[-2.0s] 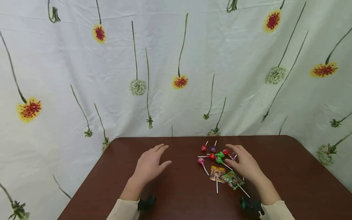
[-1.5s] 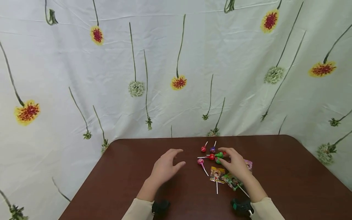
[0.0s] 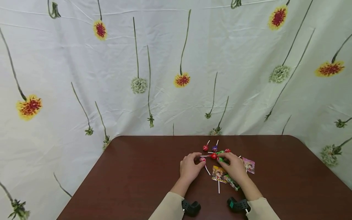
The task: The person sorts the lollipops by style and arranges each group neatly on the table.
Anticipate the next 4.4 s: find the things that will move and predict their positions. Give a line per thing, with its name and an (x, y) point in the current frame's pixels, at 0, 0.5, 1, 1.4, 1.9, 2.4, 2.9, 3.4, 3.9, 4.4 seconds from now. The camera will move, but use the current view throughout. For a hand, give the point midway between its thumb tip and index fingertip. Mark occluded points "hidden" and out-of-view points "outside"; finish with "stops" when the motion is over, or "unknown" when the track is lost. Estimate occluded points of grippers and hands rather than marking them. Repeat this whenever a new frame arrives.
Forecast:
pink round lollipop: (203, 161) (204, 161) (203, 161) (203, 160) (199, 153) (186, 148) (169, 147) (156, 150) (154, 155) (155, 155)
left hand: (196, 157) (197, 158) (197, 158) (196, 157) (193, 151) (179, 145) (163, 144) (150, 148) (149, 152) (149, 152)

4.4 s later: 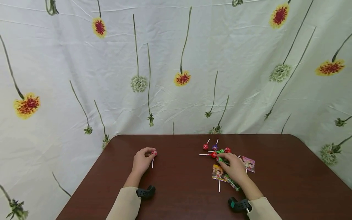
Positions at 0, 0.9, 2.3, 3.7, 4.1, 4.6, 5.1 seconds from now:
green round lollipop: (221, 159) (221, 157) (209, 154) (169, 158) (163, 158) (161, 157) (161, 156)
right hand: (210, 158) (211, 156) (199, 153) (161, 155) (160, 153) (156, 155) (157, 152)

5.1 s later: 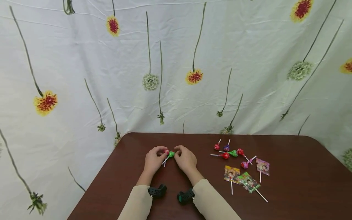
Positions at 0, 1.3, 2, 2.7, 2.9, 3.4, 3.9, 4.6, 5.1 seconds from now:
right hand: (168, 151) (167, 151) (173, 153) (178, 161) (182, 159) (201, 147) (217, 148) (217, 154) (217, 155)

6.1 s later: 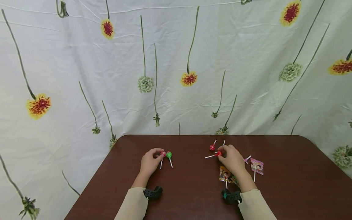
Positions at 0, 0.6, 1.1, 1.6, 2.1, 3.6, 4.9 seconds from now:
red round lollipop: (218, 154) (208, 152) (201, 155) (193, 158) (186, 159) (178, 156) (176, 155)
right hand: (211, 153) (201, 151) (193, 153) (184, 156) (177, 157) (169, 154) (168, 152)

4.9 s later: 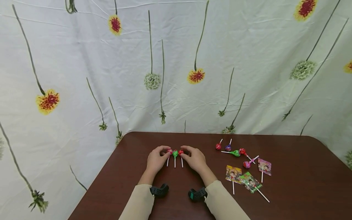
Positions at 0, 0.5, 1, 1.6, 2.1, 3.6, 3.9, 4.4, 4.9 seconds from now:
right hand: (174, 150) (176, 151) (181, 154) (186, 155) (206, 145) (219, 147) (220, 147) (220, 146) (220, 143)

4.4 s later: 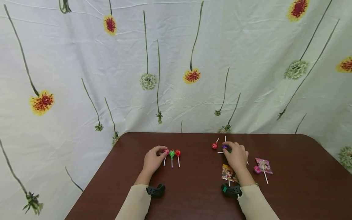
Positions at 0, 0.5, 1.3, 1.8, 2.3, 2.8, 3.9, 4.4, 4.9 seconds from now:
purple round lollipop: (225, 147) (225, 144) (221, 140) (215, 141) (210, 145) (202, 150) (189, 155) (185, 155) (183, 152)
right hand: (216, 145) (216, 142) (212, 138) (207, 141) (202, 144) (196, 148) (182, 153) (179, 152) (177, 150)

